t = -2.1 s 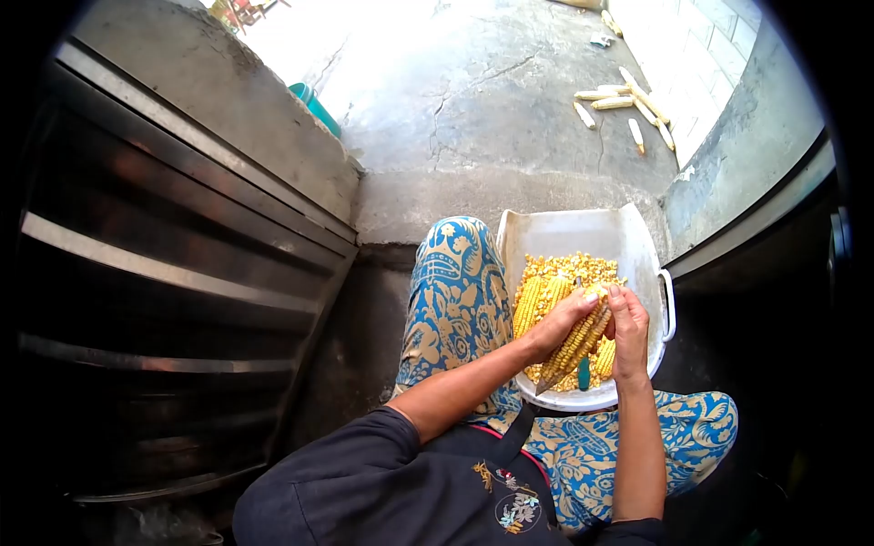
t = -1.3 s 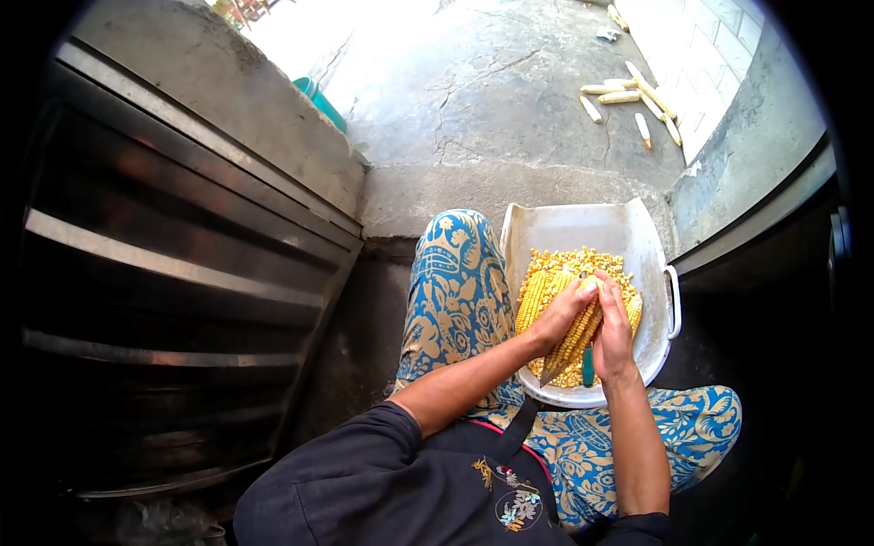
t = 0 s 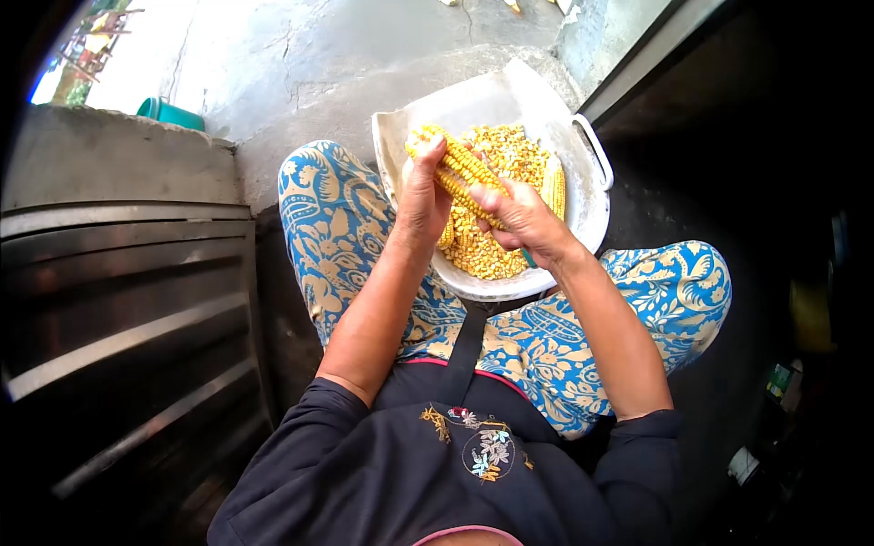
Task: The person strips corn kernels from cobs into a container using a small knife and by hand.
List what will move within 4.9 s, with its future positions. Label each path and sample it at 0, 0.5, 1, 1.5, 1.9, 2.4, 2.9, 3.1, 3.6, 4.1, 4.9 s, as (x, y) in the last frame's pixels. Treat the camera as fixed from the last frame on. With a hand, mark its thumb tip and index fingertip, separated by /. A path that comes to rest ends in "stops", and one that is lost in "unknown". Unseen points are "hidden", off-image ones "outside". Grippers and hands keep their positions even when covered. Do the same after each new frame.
partly shelled yellow corn cob: (462, 175) (473, 185) (485, 196) (485, 198) (487, 196) (481, 199) (453, 177) (449, 176) (468, 186) (480, 206) (487, 212)
left hand: (439, 140)/(452, 137) (458, 146)/(465, 134) (468, 147)/(480, 142) (462, 146)/(481, 143) (463, 146)/(479, 142) (465, 148)/(466, 142) (416, 137)/(422, 135) (404, 135)/(416, 137) (436, 138)/(449, 135) (446, 144)/(467, 146) (464, 147)/(473, 153)
right hand: (478, 183)/(467, 190) (485, 177)/(471, 200) (493, 166)/(465, 175) (481, 181)/(466, 169) (479, 179)/(465, 169) (482, 192)/(467, 185) (485, 209)/(477, 186) (480, 209)/(474, 178) (485, 178)/(488, 188) (471, 188)/(479, 177) (492, 169)/(487, 181)

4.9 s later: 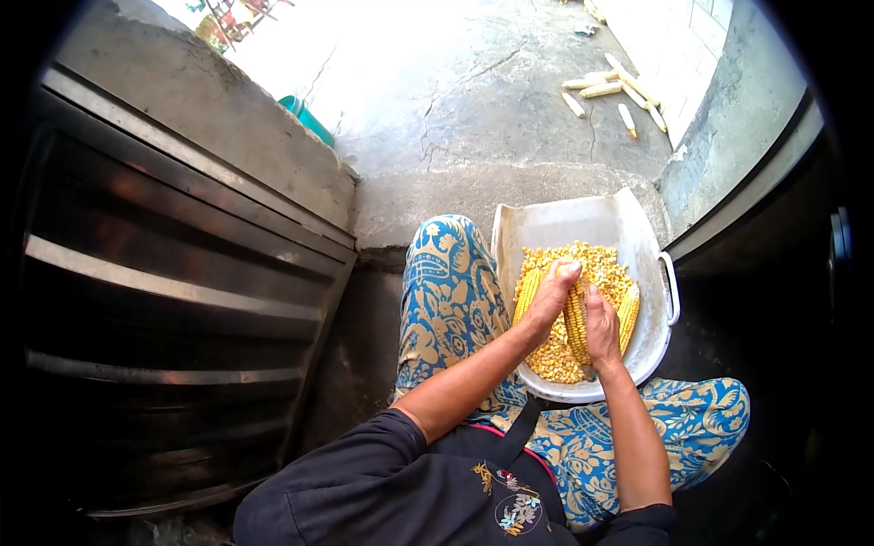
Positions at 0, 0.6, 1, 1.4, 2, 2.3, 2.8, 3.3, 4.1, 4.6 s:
left hand: (577, 264)/(580, 269) (578, 267)/(586, 270) (571, 264)/(589, 268) (575, 270)/(591, 276) (582, 274)/(596, 284) (586, 277)/(600, 283) (577, 272)/(597, 281) (580, 274)/(597, 280) (575, 265)/(587, 279) (553, 252)/(566, 267)
right hand: (592, 287)/(582, 295) (581, 292)/(582, 287) (599, 283)/(588, 279) (596, 284)/(584, 278) (596, 282)/(573, 288) (607, 284)/(581, 282) (590, 284)/(577, 286) (606, 281)/(578, 277) (585, 290)/(567, 284) (570, 295)/(562, 300)

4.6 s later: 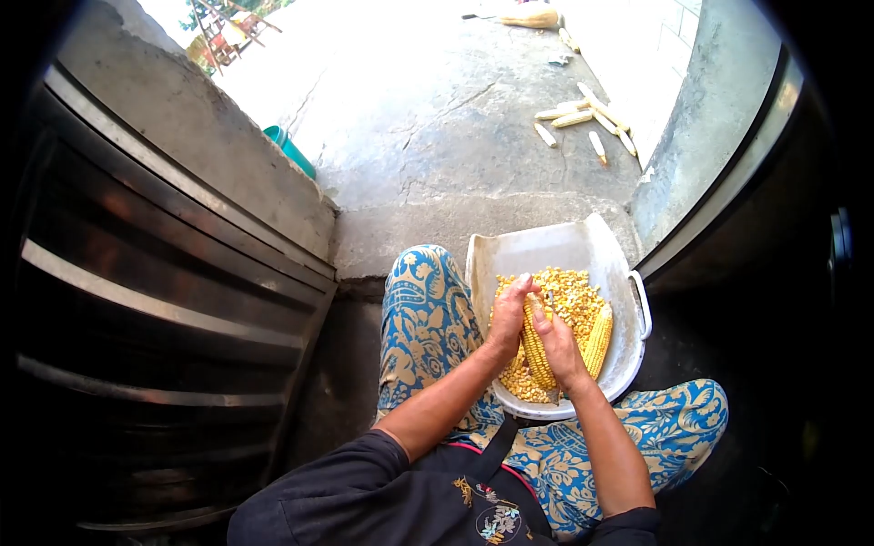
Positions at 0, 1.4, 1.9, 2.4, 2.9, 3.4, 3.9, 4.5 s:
partly shelled yellow corn cob: (538, 344) (521, 326) (517, 319) (518, 319) (517, 321) (522, 326) (516, 319) (516, 315)
left hand: (522, 276)/(535, 290) (500, 267)/(507, 280) (488, 257)/(496, 272) (490, 258)/(499, 272) (492, 263)/(500, 276) (498, 265)/(503, 279) (485, 259)/(495, 272) unknown
right hand: (539, 315)/(532, 322) (533, 324)/(528, 336) (545, 317)/(528, 333) (548, 318)/(535, 333) (536, 329)/(539, 340) (548, 321)/(534, 340) (542, 326)/(528, 331) (541, 330)/(530, 334)

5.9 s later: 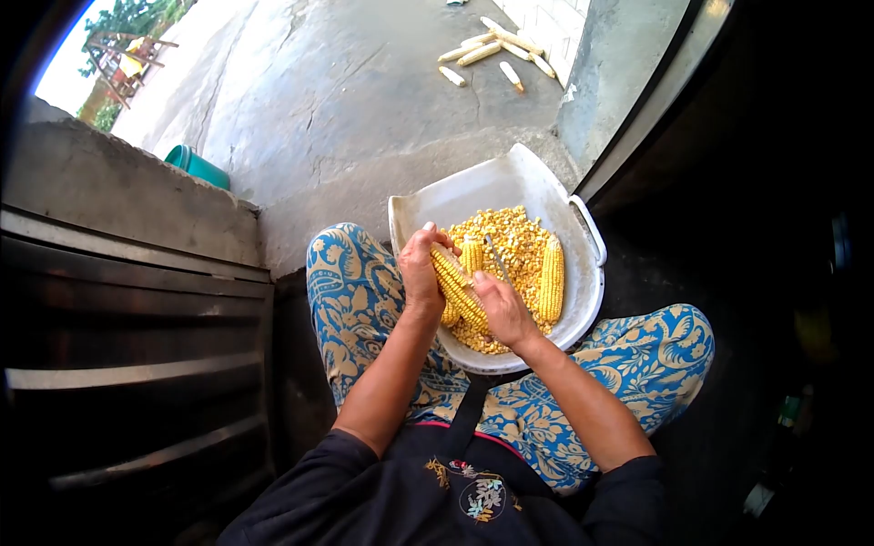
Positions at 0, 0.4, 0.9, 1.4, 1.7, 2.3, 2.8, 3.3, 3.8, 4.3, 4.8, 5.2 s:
partly shelled yellow corn cob: (462, 289) (473, 299) (471, 298) (470, 300) (470, 299) (475, 303) stops
left hand: (429, 227)/(442, 240) (449, 232)/(461, 247) (447, 231)/(458, 245) (448, 232)/(461, 244) (448, 230)/(457, 238) (458, 233)/(466, 243) (464, 232)/(475, 243) stops
right hand: (477, 272)/(473, 285) (467, 278)/(469, 284) (475, 269)/(470, 283) (476, 269)/(470, 282) (476, 268)/(470, 284) (468, 271)/(469, 261) (469, 269)/(472, 262) (484, 261)/(474, 253) (466, 272)/(474, 245) (472, 268)/(472, 250) stops

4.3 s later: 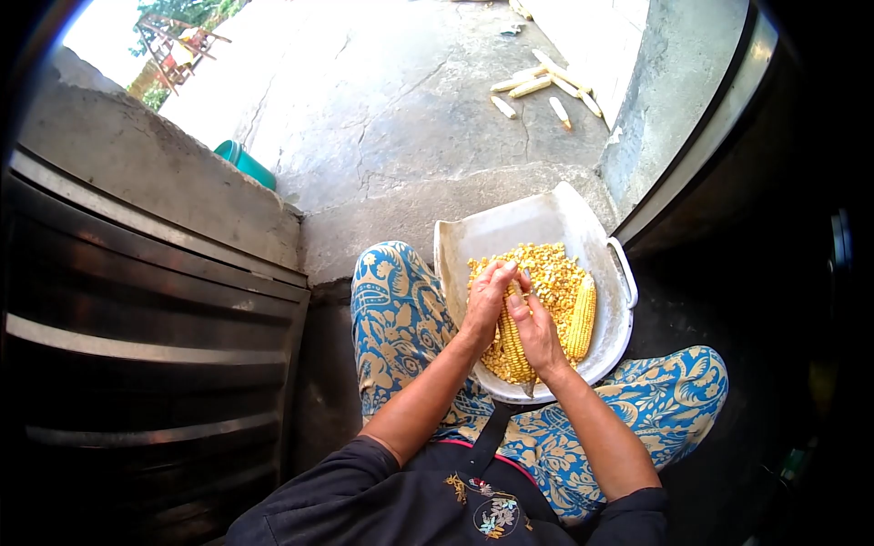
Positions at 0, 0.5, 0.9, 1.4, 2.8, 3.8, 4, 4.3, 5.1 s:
left hand: (511, 263)/(519, 277) (512, 263)/(518, 275) (512, 264)/(518, 276) (516, 267)/(525, 280) (510, 266)/(543, 277) (506, 263)/(538, 270) (508, 264)/(537, 279) (514, 270)/(544, 283) (514, 272)/(544, 287)
right hand: (515, 297)/(515, 281) (516, 297)/(514, 286) (518, 297)/(514, 283) (526, 293)/(517, 281) (539, 287)/(520, 289) (538, 292)/(517, 286) (536, 288)/(517, 279) (521, 292)/(524, 280) (538, 288)/(515, 287)

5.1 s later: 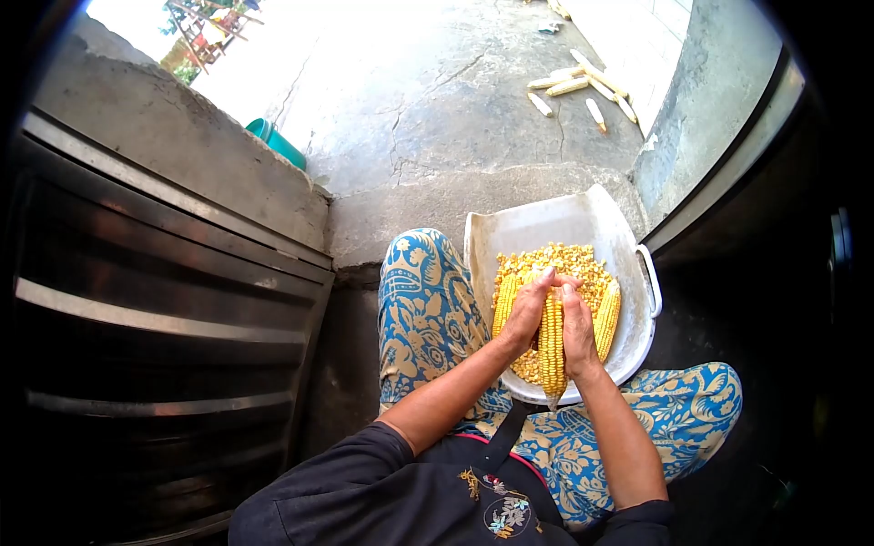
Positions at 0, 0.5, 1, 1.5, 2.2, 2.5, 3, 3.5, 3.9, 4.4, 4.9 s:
partly shelled yellow corn cob: (552, 345) (549, 346) (550, 344) (544, 335) (540, 328) (540, 327) (529, 313) (522, 306) stops
left hand: (547, 270)/(574, 287) (539, 264)/(560, 290) (531, 261)/(553, 287) (522, 257)/(539, 281) (512, 252)/(532, 278) (512, 253)/(532, 279) (492, 246)/(513, 266) (479, 238)/(503, 260) (475, 240)/(499, 260) stops
right hand: (570, 288)/(547, 285) (552, 292)/(547, 276) (541, 297)/(541, 276) (554, 293)/(539, 298) (550, 300)/(536, 319) (556, 297)/(529, 315) (551, 302)/(540, 317) (552, 298)/(531, 330) (548, 307)/(531, 327) stops

